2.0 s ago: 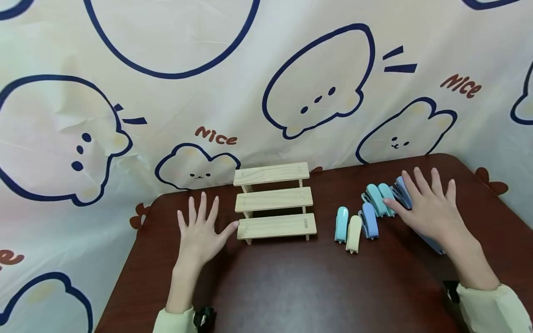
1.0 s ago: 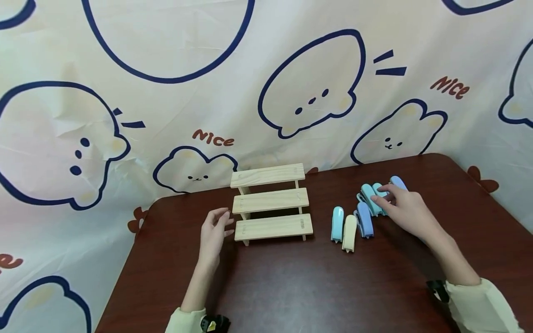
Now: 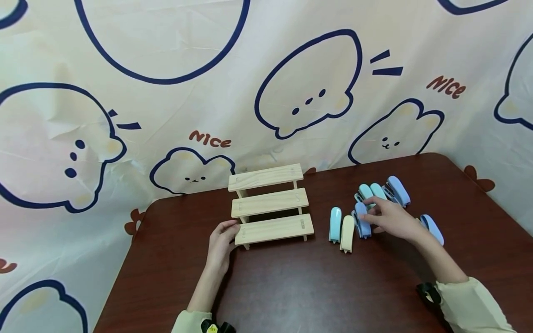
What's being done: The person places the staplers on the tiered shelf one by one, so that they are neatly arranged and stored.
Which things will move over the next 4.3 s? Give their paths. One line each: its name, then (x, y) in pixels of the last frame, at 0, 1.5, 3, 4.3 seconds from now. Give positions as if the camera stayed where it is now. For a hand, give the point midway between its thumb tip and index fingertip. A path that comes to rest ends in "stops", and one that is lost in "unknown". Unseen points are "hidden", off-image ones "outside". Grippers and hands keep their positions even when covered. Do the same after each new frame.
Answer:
periwinkle blue stapler: (361, 220) (360, 221) (359, 185) (319, 156)
right hand: (354, 210) (353, 220) (362, 174) (325, 149)

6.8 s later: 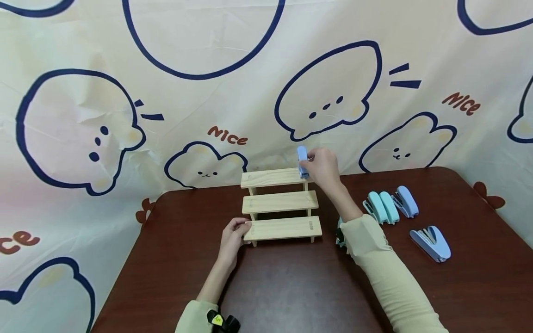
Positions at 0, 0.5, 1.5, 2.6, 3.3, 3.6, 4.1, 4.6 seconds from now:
cream stapler: (355, 238) (355, 238) (355, 238) (355, 238) (357, 234) (358, 230) (359, 222) (358, 222)
right hand: (296, 160) (297, 162) (349, 170) (348, 206) (351, 218) (350, 215) (352, 212) (350, 218)

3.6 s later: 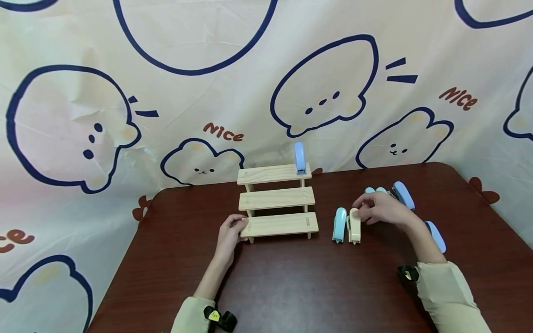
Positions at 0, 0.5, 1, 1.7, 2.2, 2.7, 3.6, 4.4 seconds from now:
cream stapler: (354, 226) (355, 218) (354, 218) (359, 216) (360, 214) (362, 208) (361, 190) (352, 178)
right hand: (347, 212) (349, 208) (346, 214) (353, 215) (358, 211) (358, 199) (359, 181) (348, 166)

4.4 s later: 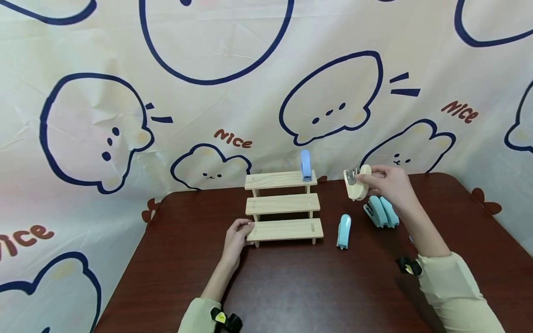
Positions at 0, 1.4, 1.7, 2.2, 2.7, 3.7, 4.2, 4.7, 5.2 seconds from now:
cream stapler: (356, 184) (342, 165) (339, 163) (331, 159) (316, 154) (285, 156) (280, 162) (279, 168) (279, 168)
right hand: (353, 173) (340, 153) (337, 150) (330, 145) (313, 143) (279, 149) (276, 156) (273, 161) (272, 163)

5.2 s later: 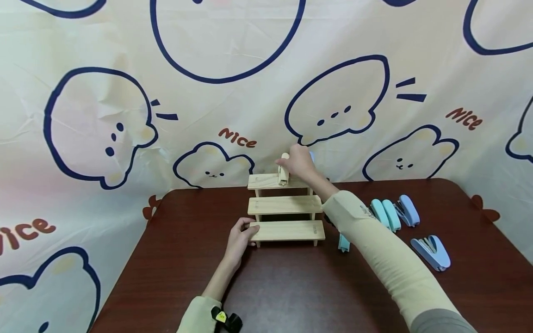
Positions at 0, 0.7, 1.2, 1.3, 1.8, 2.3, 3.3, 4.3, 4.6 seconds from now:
right hand: (276, 164) (269, 160) (269, 159) (270, 159) (273, 159) (280, 155) (377, 182) (371, 201) (365, 204)

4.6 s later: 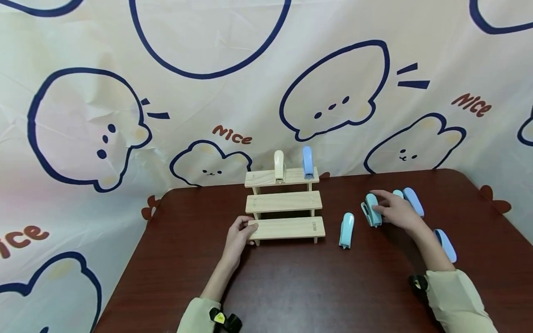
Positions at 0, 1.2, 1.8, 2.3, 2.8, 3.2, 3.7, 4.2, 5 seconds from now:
right hand: (367, 199) (367, 203) (367, 203) (366, 203) (366, 203) (368, 206) (367, 206) (364, 207) (365, 212)

